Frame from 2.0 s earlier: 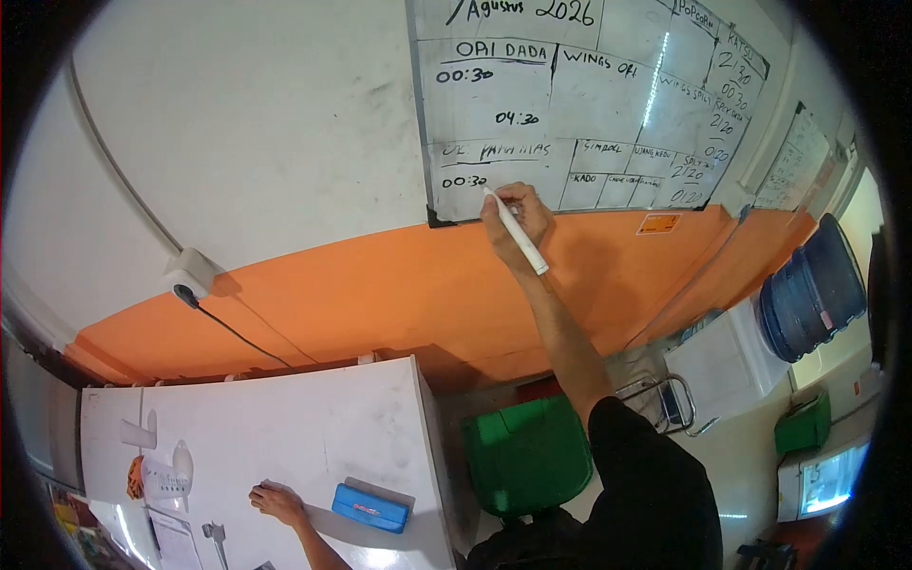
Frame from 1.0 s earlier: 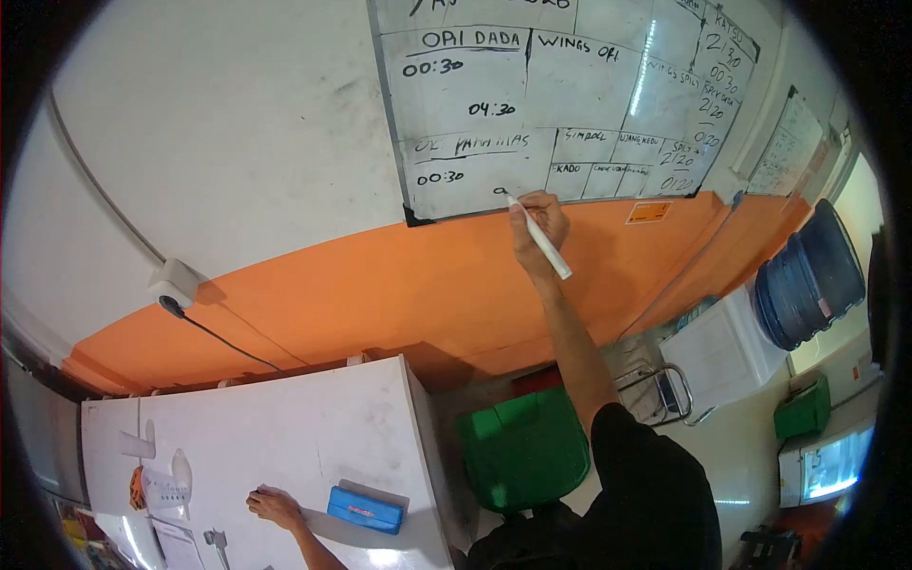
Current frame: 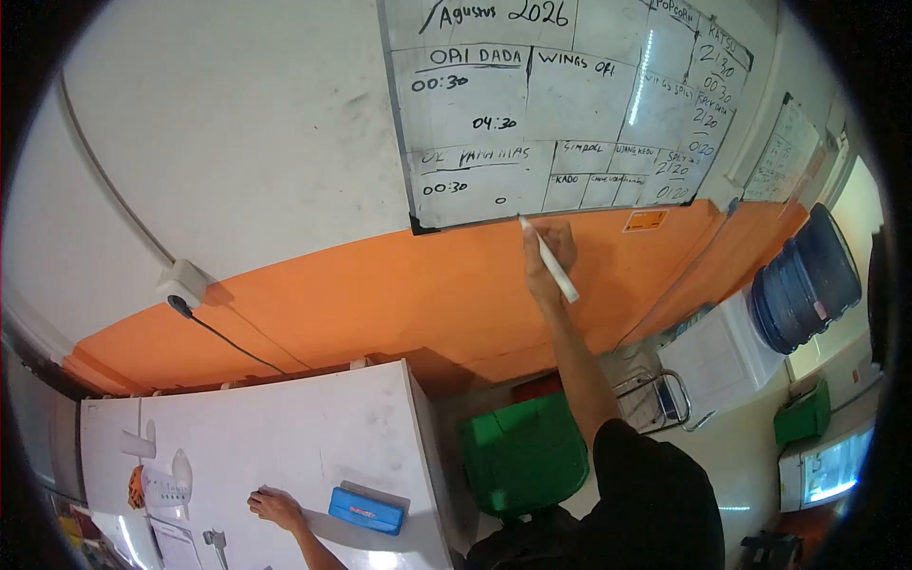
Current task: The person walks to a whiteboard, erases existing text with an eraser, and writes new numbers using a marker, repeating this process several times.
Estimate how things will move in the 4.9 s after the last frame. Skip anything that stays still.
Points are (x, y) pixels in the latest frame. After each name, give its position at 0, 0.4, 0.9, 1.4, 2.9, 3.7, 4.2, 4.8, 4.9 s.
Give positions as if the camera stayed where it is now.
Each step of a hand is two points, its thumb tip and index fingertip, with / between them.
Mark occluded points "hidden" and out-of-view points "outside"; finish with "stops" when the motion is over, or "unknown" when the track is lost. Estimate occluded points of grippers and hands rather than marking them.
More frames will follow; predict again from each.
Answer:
white marker pen: (550, 261) (547, 414) (568, 272) (546, 238) (555, 244) (598, 373) outside outside outside
black marker cap: hidden hidden hidden hidden hidden hidden (375, 547) outside outside
left hand: (261, 486)/(262, 492) (261, 487)/(261, 492) (262, 486)/(260, 492) (261, 485)/(261, 492) (262, 486)/(261, 492) (268, 484)/(259, 482) (358, 551)/(365, 540) outside outside
right hand: (526, 229)/(534, 234) (521, 390)/(523, 393) (540, 247)/(545, 242) (519, 207)/(526, 205) (533, 210)/(539, 212) (577, 348)/(577, 353) outside/(495, 561) outside outside

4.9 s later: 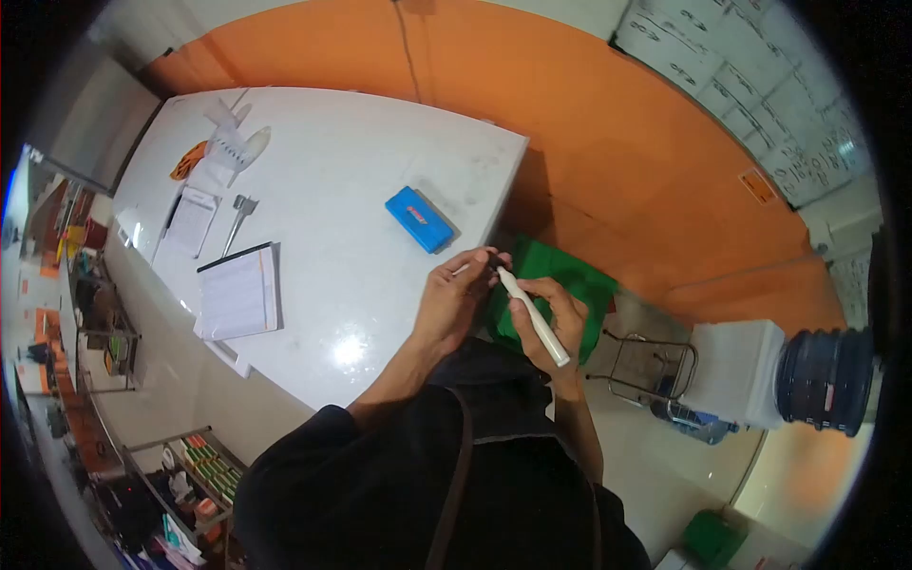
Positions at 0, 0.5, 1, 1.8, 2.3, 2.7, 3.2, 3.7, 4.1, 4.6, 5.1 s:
white marker pen: (534, 316) (516, 336) (455, 294) (389, 251) (462, 291) (522, 450) (425, 508) (368, 417) (405, 234) (414, 235) (421, 232)
black marker cap: (494, 261) (489, 287) (428, 260) hidden hidden hidden hidden hidden (395, 216) (404, 218) (410, 218)
blue whiteboard eraser: (420, 219) (420, 219) (420, 219) (420, 219) (420, 219) (420, 219) (420, 219) (414, 215) (479, 177) (830, 184) (828, 176)
left hand: (483, 251)/(498, 250) (481, 276)/(491, 275) (420, 255)/(423, 248) (392, 231)/(386, 232) (472, 274)/(469, 271) (530, 442)/(529, 430) (427, 502)/(433, 494) (366, 403)/(370, 397) (410, 231)/(394, 220) (429, 224)/(410, 221) (434, 226)/(413, 218)
right hand: (516, 297)/(524, 280) (498, 310)/(503, 298) (475, 326)/(486, 295) (557, 432)/(562, 438) (559, 466)/(558, 467) (585, 510)/(582, 512) (559, 480)/(560, 477) (417, 240)/(419, 205) (485, 215)/(503, 174) (819, 177)/(841, 195) (816, 177)/(846, 192)

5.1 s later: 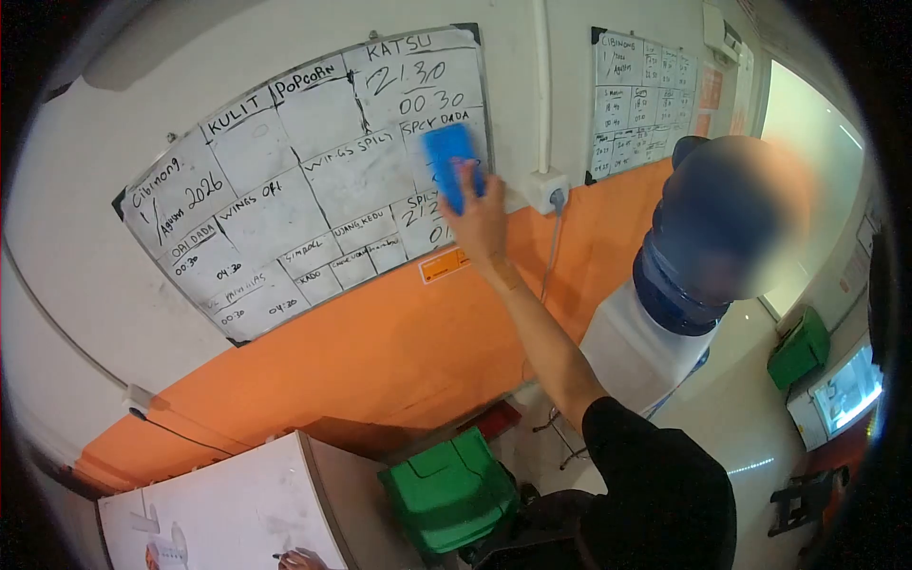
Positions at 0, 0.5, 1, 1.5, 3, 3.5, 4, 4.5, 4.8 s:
white marker pen: (292, 559) (292, 559) (291, 560) (290, 560) (293, 562) outside outside (338, 546) (386, 506)
black marker cap: (278, 556) (276, 556) (277, 557) (276, 558) (277, 558) (277, 566) outside (319, 533) hidden
blue whiteboard eraser: (455, 165) (487, 190) (473, 182) (460, 242) (449, 258) (334, 446) outside stops
left hand: (295, 549)/(280, 554) (294, 550)/(284, 556) (294, 548)/(286, 552) (291, 548)/(285, 553) (287, 553)/(284, 554) outside/(276, 566) outside (305, 529)/(321, 521) (315, 480)/(332, 467)
right hand: (444, 194)/(476, 149) (460, 217)/(491, 178) (450, 212)/(479, 173) (440, 261)/(470, 233) (444, 277)/(465, 243) (343, 470)/(346, 443) outside/(285, 569) (343, 556)/(325, 529) (394, 511)/(381, 498)

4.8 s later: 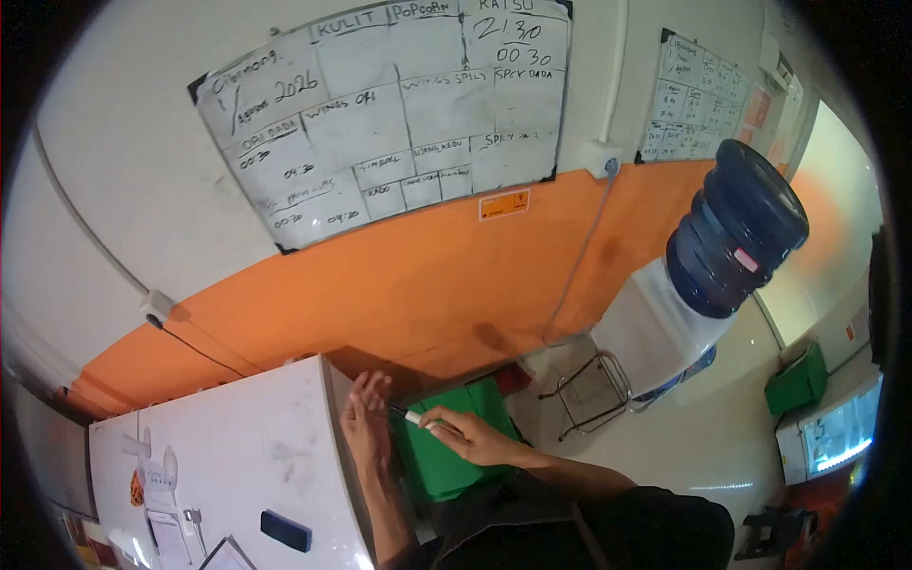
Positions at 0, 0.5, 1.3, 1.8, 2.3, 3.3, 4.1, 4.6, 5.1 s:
white marker pen: (426, 422) (473, 370) (542, 242) (546, 121) (535, 119) (550, 117) (550, 118) (548, 120) (558, 118)
left hand: (354, 390)/(373, 378) (386, 356)/(394, 345) (309, 382)/(309, 378) (301, 441)/(301, 447) stops
right hand: (434, 428)/(422, 413) (481, 365)/(472, 371) (564, 262)/(525, 249) (523, 103)/(523, 97) (514, 98)/(522, 96) (530, 95)/(535, 94) (531, 96)/(538, 96) (530, 99)/(535, 96) (544, 99)/(542, 93)

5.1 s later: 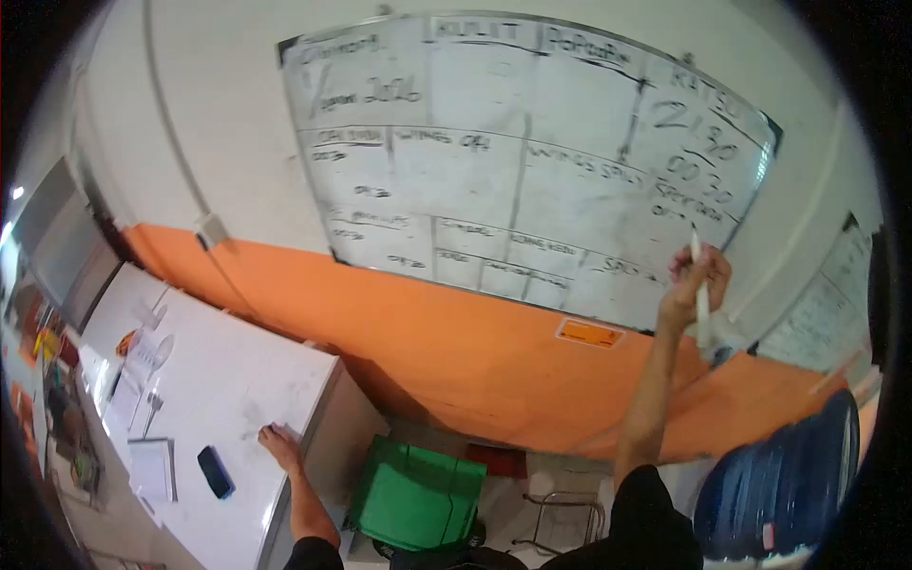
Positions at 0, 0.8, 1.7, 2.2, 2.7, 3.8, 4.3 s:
white marker pen: (701, 285) (698, 282) (681, 277) (690, 280) (694, 286) (685, 311) (696, 319)
right hand: (699, 251)/(700, 240) (680, 234)/(699, 229) (670, 235)/(679, 237) (684, 238)/(692, 243) (691, 241)/(699, 248) (680, 273)/(688, 276) (692, 280)/(698, 284)

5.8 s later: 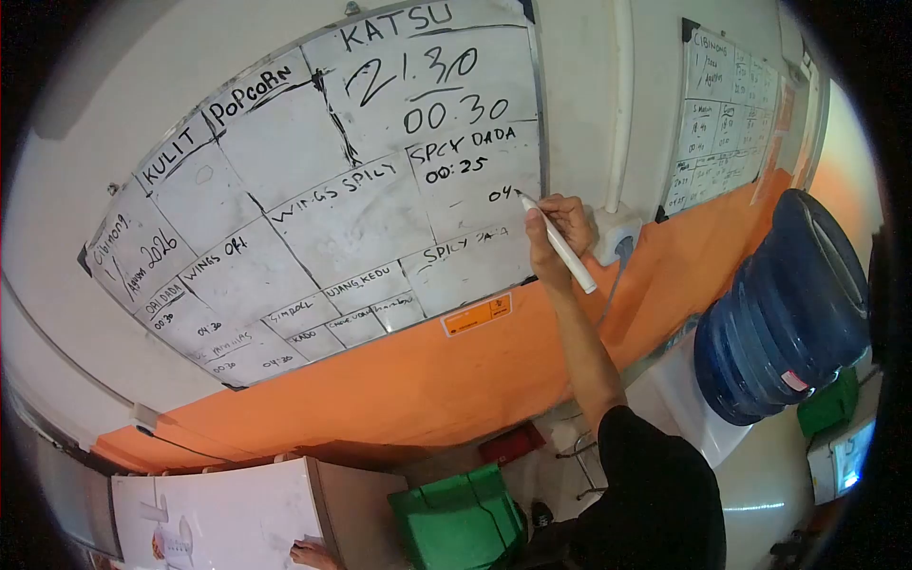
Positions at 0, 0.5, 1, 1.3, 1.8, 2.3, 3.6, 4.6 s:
white marker pen: (560, 244) (557, 247) (566, 245) (550, 279) (471, 319) (477, 320) (500, 313) (529, 320)
right hand: (529, 208)/(540, 207) (529, 209)/(542, 210) (538, 204)/(549, 208) (516, 245)/(529, 242) (440, 294)/(453, 287) (444, 291)/(458, 287) (468, 281)/(480, 279) (500, 289)/(511, 287)

